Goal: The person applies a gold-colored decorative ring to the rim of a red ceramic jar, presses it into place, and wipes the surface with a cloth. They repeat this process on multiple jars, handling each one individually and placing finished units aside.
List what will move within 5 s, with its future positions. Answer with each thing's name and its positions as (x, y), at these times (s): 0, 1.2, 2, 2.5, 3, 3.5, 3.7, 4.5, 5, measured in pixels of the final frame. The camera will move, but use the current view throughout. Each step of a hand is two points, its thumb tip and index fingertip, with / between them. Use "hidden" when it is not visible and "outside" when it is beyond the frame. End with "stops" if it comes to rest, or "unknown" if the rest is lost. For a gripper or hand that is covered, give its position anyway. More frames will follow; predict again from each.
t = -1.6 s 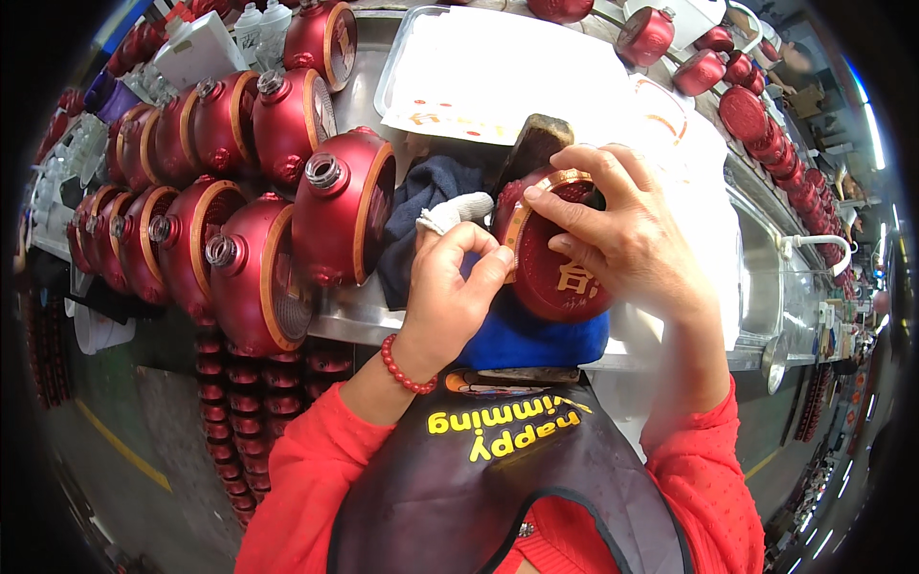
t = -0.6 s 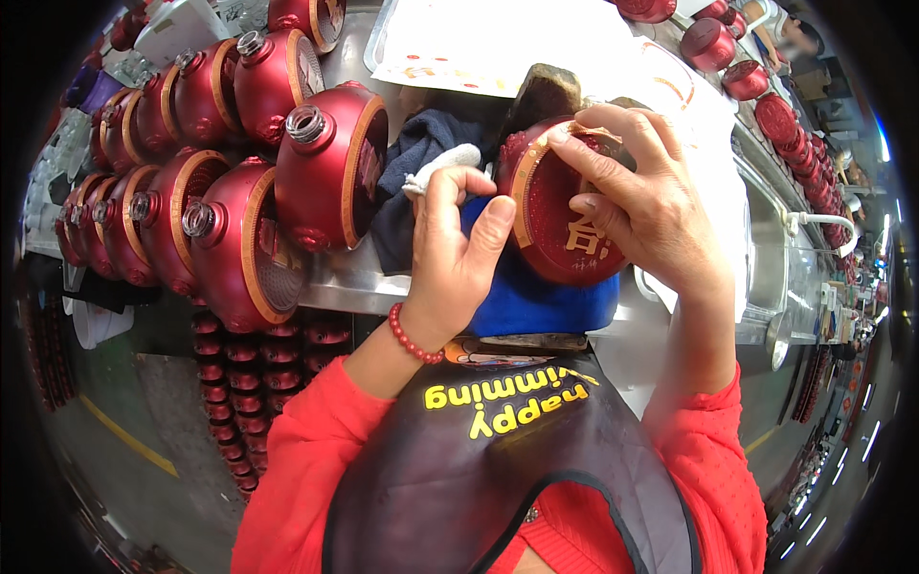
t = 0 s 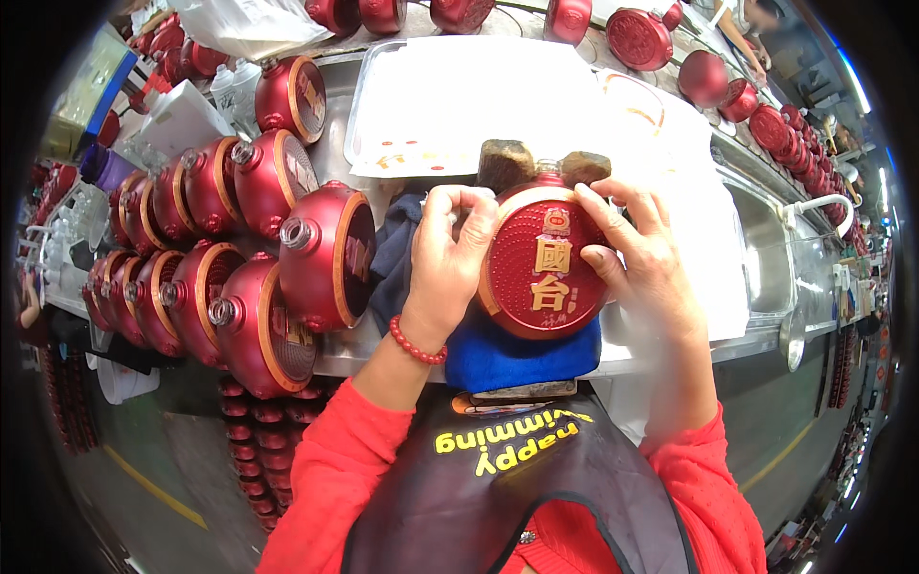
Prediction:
red ceramic jar with gold characters: (546, 260) (543, 261) (546, 260) (570, 277) (575, 278) (569, 283) (570, 290) (561, 285) (557, 285)
gold decorative ring strip: (541, 192) (539, 192) (545, 192) (591, 224) (594, 225) (593, 235) (597, 246) (590, 220) (584, 214)
left hand: (485, 209)/(484, 206) (473, 224)/(485, 199) (478, 219)/(483, 192) (587, 258)/(574, 200) (592, 249)/(583, 198) (574, 266)/(590, 220) (574, 275)/(597, 227) (567, 263)/(586, 203) (570, 262)/(576, 198)
right hand: (592, 250)/(580, 195) (608, 258)/(607, 208) (610, 264)/(612, 215) (595, 302)/(606, 273) (620, 304)/(624, 308) (610, 332)/(613, 326) (616, 336)/(616, 332) (592, 280)/(597, 227) (591, 274)/(598, 226)

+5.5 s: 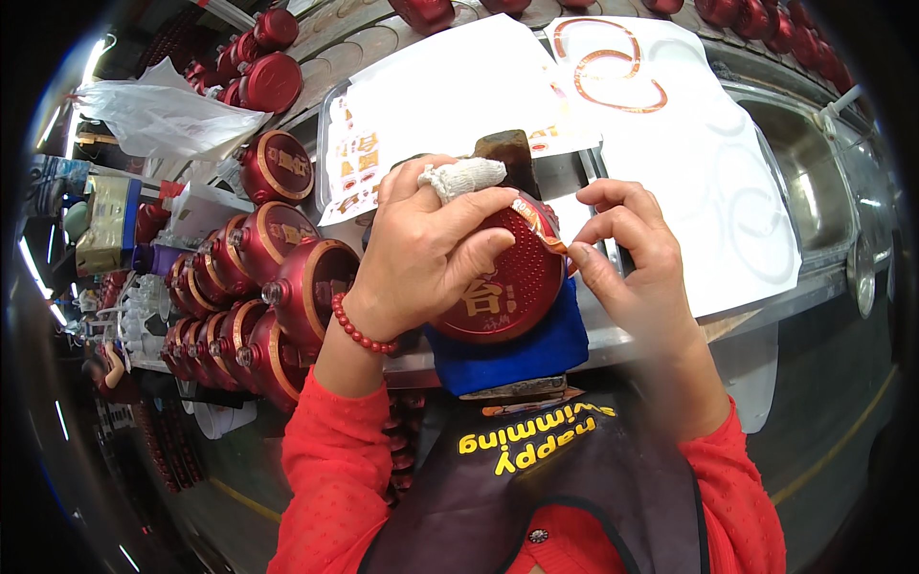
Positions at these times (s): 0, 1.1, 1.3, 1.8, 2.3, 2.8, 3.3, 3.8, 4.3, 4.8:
red ceramic jar with gold characters: (503, 280) (493, 276) (493, 277) (499, 276) (514, 285) (519, 288) (484, 235) (479, 243) stops
gold decorative ring strip: (527, 214) (533, 214) (536, 216) (521, 205) (551, 245) (551, 239) (495, 193) (483, 190) stops
left hand: (509, 236)/(504, 191) (525, 192)/(494, 179) (527, 196)/(494, 179) (495, 222)/(505, 166) (518, 250)/(556, 198) (514, 259)/(544, 208) (535, 299)/(558, 264) (557, 321)/(539, 292) (528, 320)/(528, 312) (533, 327)/(528, 314)
right hand: (574, 252)/(586, 245) (562, 260)/(571, 263) (561, 267)/(571, 267) (560, 288)/(571, 282) (560, 309)/(569, 298) (571, 310)/(566, 307) (566, 321)/(567, 320) (577, 284)/(547, 235) (581, 282)/(548, 236) (581, 315)/(555, 270)

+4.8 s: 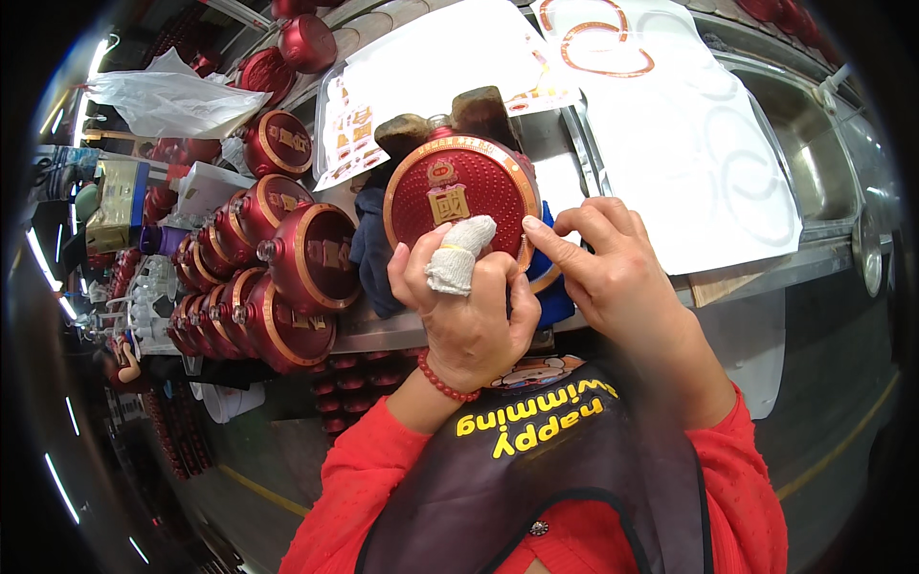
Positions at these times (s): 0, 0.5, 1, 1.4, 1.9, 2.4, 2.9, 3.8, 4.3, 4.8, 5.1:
red ceramic jar with gold characters: (458, 198) (457, 195) (457, 196) (457, 197) (464, 180) (458, 200) (461, 209) stops
left hand: (516, 279)/(508, 263) (503, 266)/(510, 260) (515, 277)/(517, 264) (529, 284)/(521, 268) (523, 258)/(535, 210) (503, 282)/(501, 272) (492, 296)/(492, 280) (439, 290)/(425, 278) (456, 291)/(440, 290) (447, 282)/(431, 285) (443, 273)/(425, 276)
right hand: (565, 268)/(534, 219) (564, 254)/(533, 201) (569, 237)/(532, 194) (567, 242)/(532, 201) (588, 242)/(562, 209) (560, 260)/(528, 214) (555, 284)/(522, 244) (554, 298)/(509, 266) (563, 293)/(520, 252) (562, 297)/(507, 264) (557, 298)/(505, 264)

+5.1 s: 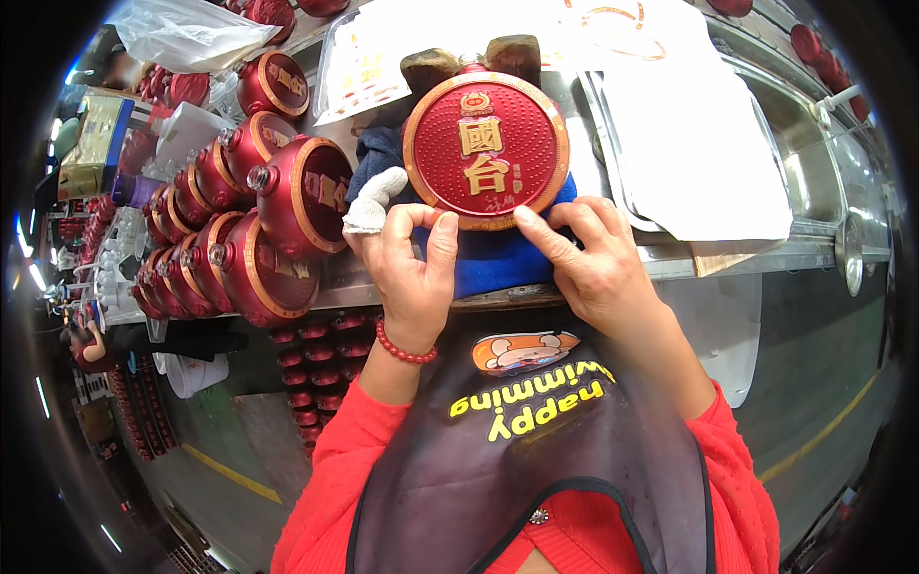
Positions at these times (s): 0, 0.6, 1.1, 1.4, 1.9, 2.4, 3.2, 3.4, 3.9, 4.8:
left hand: (455, 216)/(434, 220) (478, 247)/(454, 247) (478, 249)/(456, 250) (455, 228)/(436, 230) (452, 217)/(433, 216) (456, 209)/(435, 208) (470, 208)/(422, 185) (453, 216)/(422, 191) (455, 212)/(424, 191) (459, 216)/(437, 212)
right hand: (569, 254)/(524, 210) (576, 241)/(555, 192) (573, 240)/(548, 191) (566, 247)/(534, 198) (564, 254)/(530, 211) (572, 252)/(539, 210) unknown

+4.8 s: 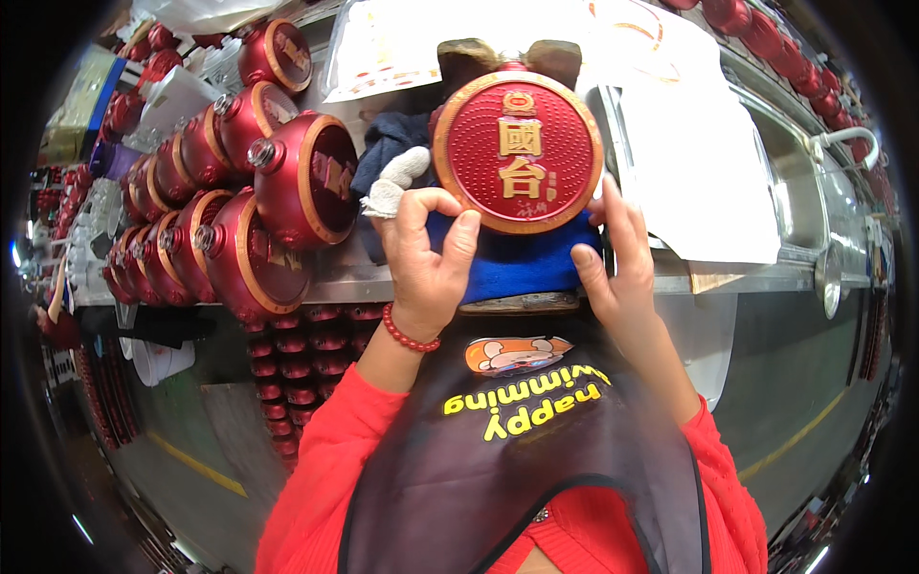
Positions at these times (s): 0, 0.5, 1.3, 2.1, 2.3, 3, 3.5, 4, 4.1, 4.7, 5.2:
left hand: (476, 216)/(452, 210) (470, 218)/(450, 215) (485, 218)/(453, 202) (480, 214)/(454, 200) (477, 214)/(456, 207) (497, 255)/(475, 248) (471, 226)/(449, 220) (472, 219)/(454, 218) (472, 216)/(455, 217) (475, 213)/(443, 194) (484, 211)/(437, 186)
right hand: (567, 249)/(593, 181) (536, 225)/(603, 137) (539, 229)/(610, 141) (535, 229)/(612, 142) (539, 227)/(608, 141) (553, 225)/(601, 145) (547, 216)/(589, 143) (549, 224)/(594, 144) stops

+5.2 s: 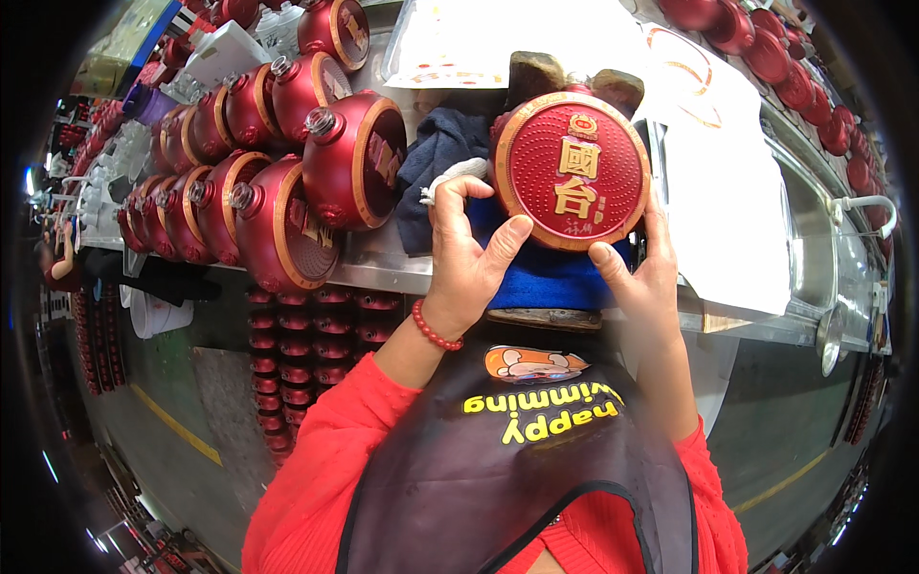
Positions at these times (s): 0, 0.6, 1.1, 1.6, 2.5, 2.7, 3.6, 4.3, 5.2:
left hand: (528, 221)/(485, 189) (530, 230)/(478, 185) (530, 233)/(467, 171) (549, 242)/(469, 157) (548, 244)/(474, 154) (539, 238)/(476, 155) (520, 226)/(505, 211) (526, 232)/(516, 215) (505, 267)/(528, 241)
right hand: (584, 245)/(640, 179) (591, 247)/(638, 177) (610, 222)/(626, 173) (607, 219)/(621, 173) (595, 237)/(626, 170) (590, 242)/(631, 171) (600, 244)/(631, 187) (608, 255)/(576, 219) (590, 256)/(550, 217)

